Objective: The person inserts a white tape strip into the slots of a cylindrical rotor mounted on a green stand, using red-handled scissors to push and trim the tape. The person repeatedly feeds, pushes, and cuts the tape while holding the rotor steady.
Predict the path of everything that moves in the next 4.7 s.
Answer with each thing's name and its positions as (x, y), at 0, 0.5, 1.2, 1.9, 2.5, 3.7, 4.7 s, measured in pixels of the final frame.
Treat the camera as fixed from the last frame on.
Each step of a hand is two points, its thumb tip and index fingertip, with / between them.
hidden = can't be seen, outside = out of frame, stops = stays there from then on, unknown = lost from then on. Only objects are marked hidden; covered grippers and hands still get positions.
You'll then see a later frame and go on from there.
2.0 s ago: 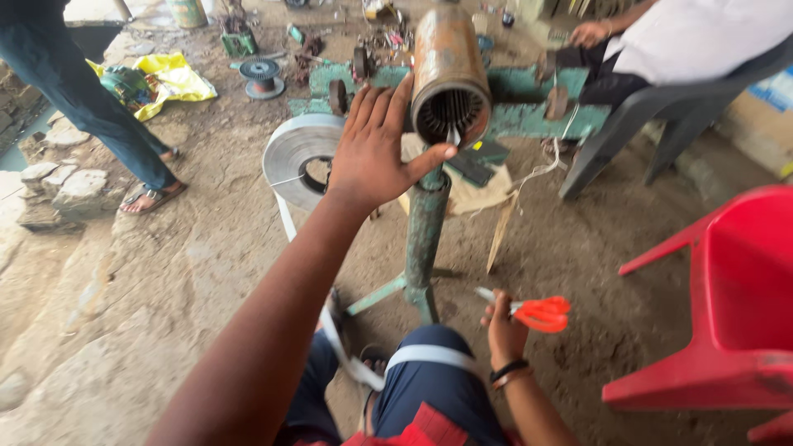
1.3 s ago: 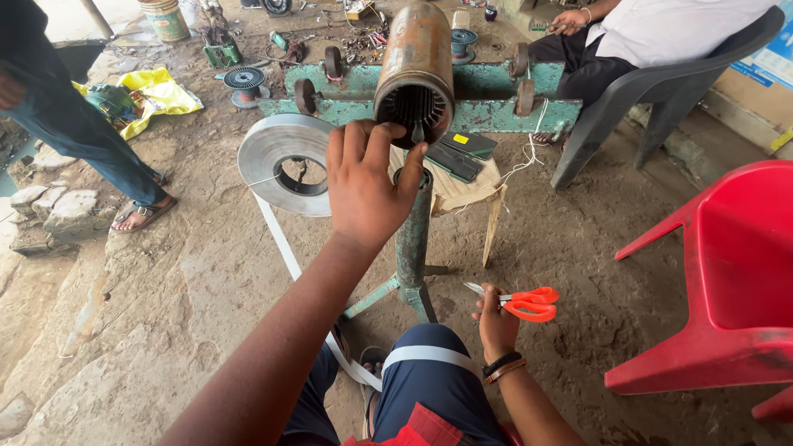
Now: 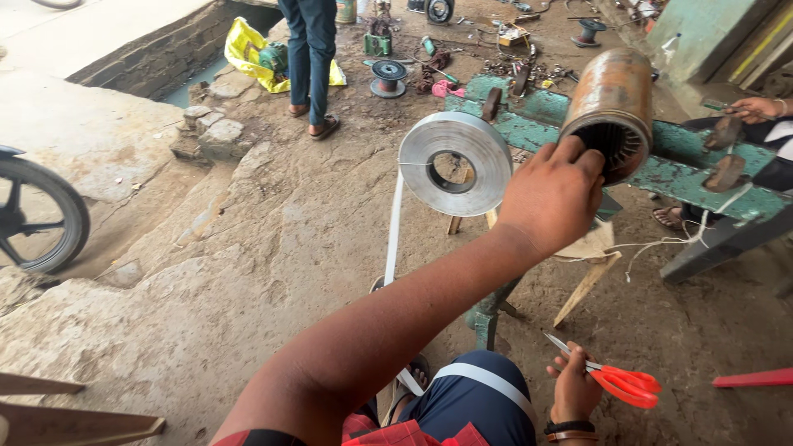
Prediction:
red-handled scissors: (605, 374) (595, 374) (572, 368) stops
rusty slotted cylindrical rotor: (610, 114) (602, 114) (582, 107) (582, 108) (582, 110) (579, 115) (586, 113)
left hand: (594, 185)/(591, 171) (574, 189)/(576, 170) (547, 178)/(550, 166) (555, 176)/(553, 168) (547, 173)/(551, 172) (545, 187)/(547, 179) (554, 190)/(557, 181)
right hand: (581, 341)/(568, 337) (572, 333)/(558, 331) (557, 332)/(542, 325) (552, 336)/(539, 330) (555, 330)/(541, 326) (553, 336)/(538, 333) (551, 340)/(538, 335)

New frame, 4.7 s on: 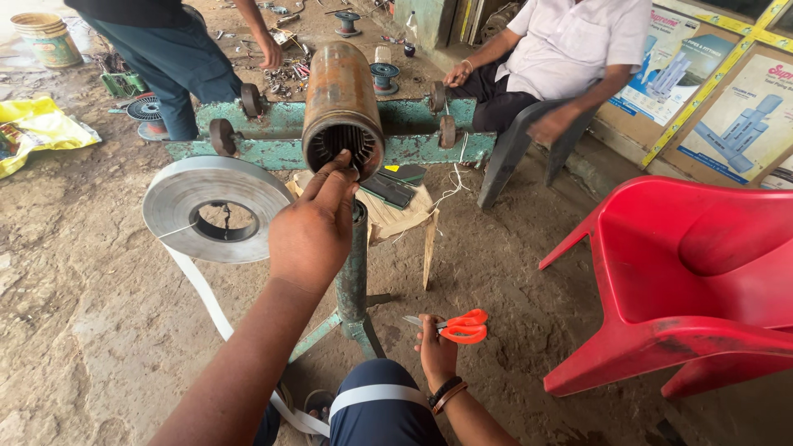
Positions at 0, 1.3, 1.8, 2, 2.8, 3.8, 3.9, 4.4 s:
green metal swivel stand: (390, 136) (394, 166) (387, 172) (387, 172) (395, 169) stops
roll of white tape: (219, 211) (236, 132) (240, 120) (240, 120) (231, 128) stops
left hand: (352, 190)/(351, 180) (283, 180)/(273, 161) (273, 172)/(267, 159) (272, 172)/(269, 159) (274, 187)/(271, 166) (277, 198)/(267, 162) stops

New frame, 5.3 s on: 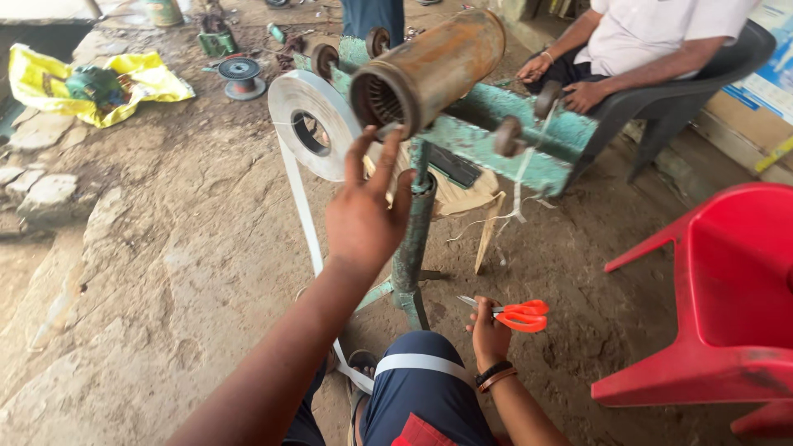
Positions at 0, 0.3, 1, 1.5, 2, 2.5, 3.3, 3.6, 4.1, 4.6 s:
red-handled scissors: (508, 313) (514, 317) (510, 313) (507, 298) (518, 293) (490, 262) (525, 300) (515, 301) (437, 305) (387, 287)
green metal swivel stand: (465, 130) (479, 119) (490, 98) (483, 107) stops
roll of white tape: (312, 125) (303, 162) (309, 181) (302, 168) stops
long white tape strip: (316, 260) (316, 260) (316, 260) (316, 260) (316, 260) (316, 260) (294, 298) (318, 300) (346, 302) (339, 300)
short translucent tape strip: (389, 129) (426, 138) hidden hidden (447, 175) (437, 207) (465, 291) (451, 288) (407, 307) (367, 316)
left hand: (409, 177)/(396, 131) (429, 186)/(442, 139) (436, 166)/(450, 140) (431, 170)/(446, 142) (434, 255)/(453, 224) (419, 315)/(436, 276) (301, 176)/(297, 171) (341, 284)/(350, 281) (340, 305)/(367, 300) (324, 296)/(348, 297)
right hand: (483, 286)/(472, 286) (489, 288)/(477, 287) (485, 286)/(473, 286) (487, 280)/(479, 265) (501, 281)/(474, 300) (459, 263)/(456, 278) (480, 307)/(482, 311) (478, 303)/(472, 309) (427, 301)/(405, 301) (377, 294)/(361, 305)

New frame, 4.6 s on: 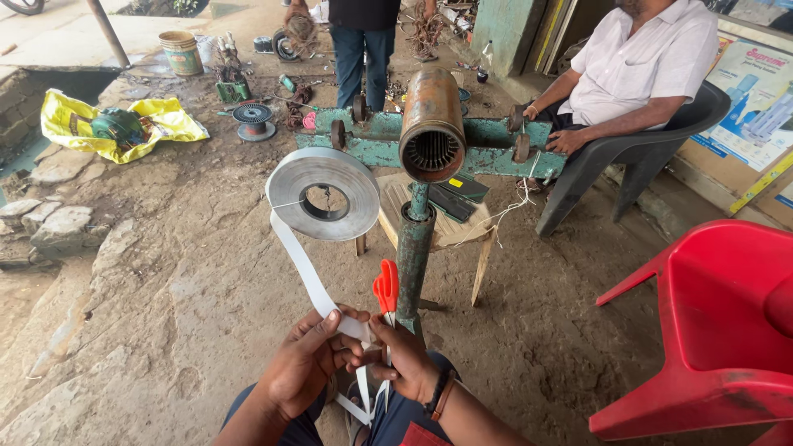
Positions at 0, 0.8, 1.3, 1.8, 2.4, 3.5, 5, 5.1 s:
red-handled scissors: (389, 310) (469, 303) (500, 338) (554, 335) (746, 397) (488, 354) (539, 340) (524, 333)
long white tape strip: (343, 322) (384, 326) (396, 338) (398, 320) (397, 338) (376, 347) (277, 368) (306, 356)
short translucent tape strip: (369, 337) (428, 284) (474, 314) (515, 304) (673, 340) (447, 324) (481, 305) (462, 309)
left hand: (332, 314)/(354, 316) (345, 305)/(356, 319) (334, 305)/(345, 319) (269, 277)/(279, 303) (126, 256)/(177, 272) (410, 380)/(436, 380) (382, 354)/(388, 370) (413, 378)/(424, 373)
right hand: (380, 315)/(364, 327) (450, 277)/(432, 268) (475, 305)/(462, 296) (524, 294)/(513, 281) (696, 349)/(683, 332) (479, 346)/(457, 347) (529, 328)/(513, 331) (514, 327)/(500, 331)

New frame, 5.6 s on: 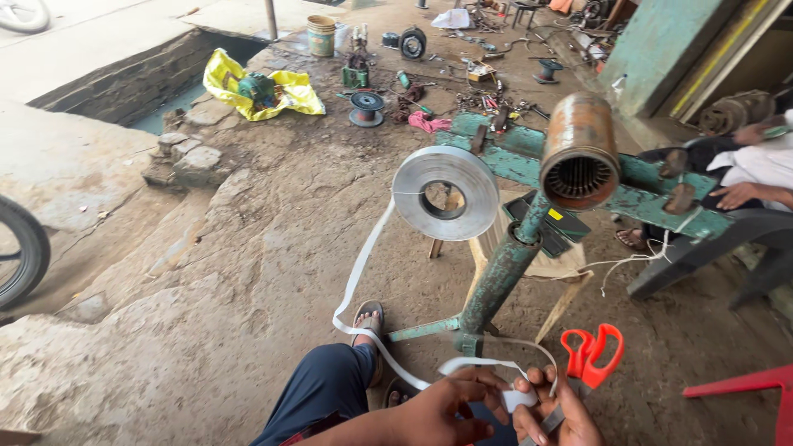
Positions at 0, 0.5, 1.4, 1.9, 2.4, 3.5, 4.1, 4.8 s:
red-handled scissors: (579, 382) (725, 393) (648, 393) (545, 354) (632, 348) (595, 424) (586, 424) (542, 415)
long white tape strip: (390, 362) (469, 358) (393, 346) (390, 345) (384, 356) (473, 183) (456, 258) (456, 258)
short translucent tape strip: (530, 346) (618, 348) (558, 357) (489, 345) (559, 344) (548, 375) (548, 377) (488, 375)
left hand: (487, 433)/(501, 421) (419, 364)/(416, 356) (418, 359)/(417, 380) (482, 409)/(490, 389) (410, 316)/(412, 304) (599, 38)/(581, 36) (448, 142)/(434, 154) (477, 365)/(500, 356)
right hand: (564, 375)/(548, 374) (694, 367)/(674, 362) (623, 374)/(601, 379) (527, 357)/(508, 374) (585, 332)/(565, 334) (577, 393)/(553, 391) (577, 409)/(557, 407) (525, 420)/(511, 431)

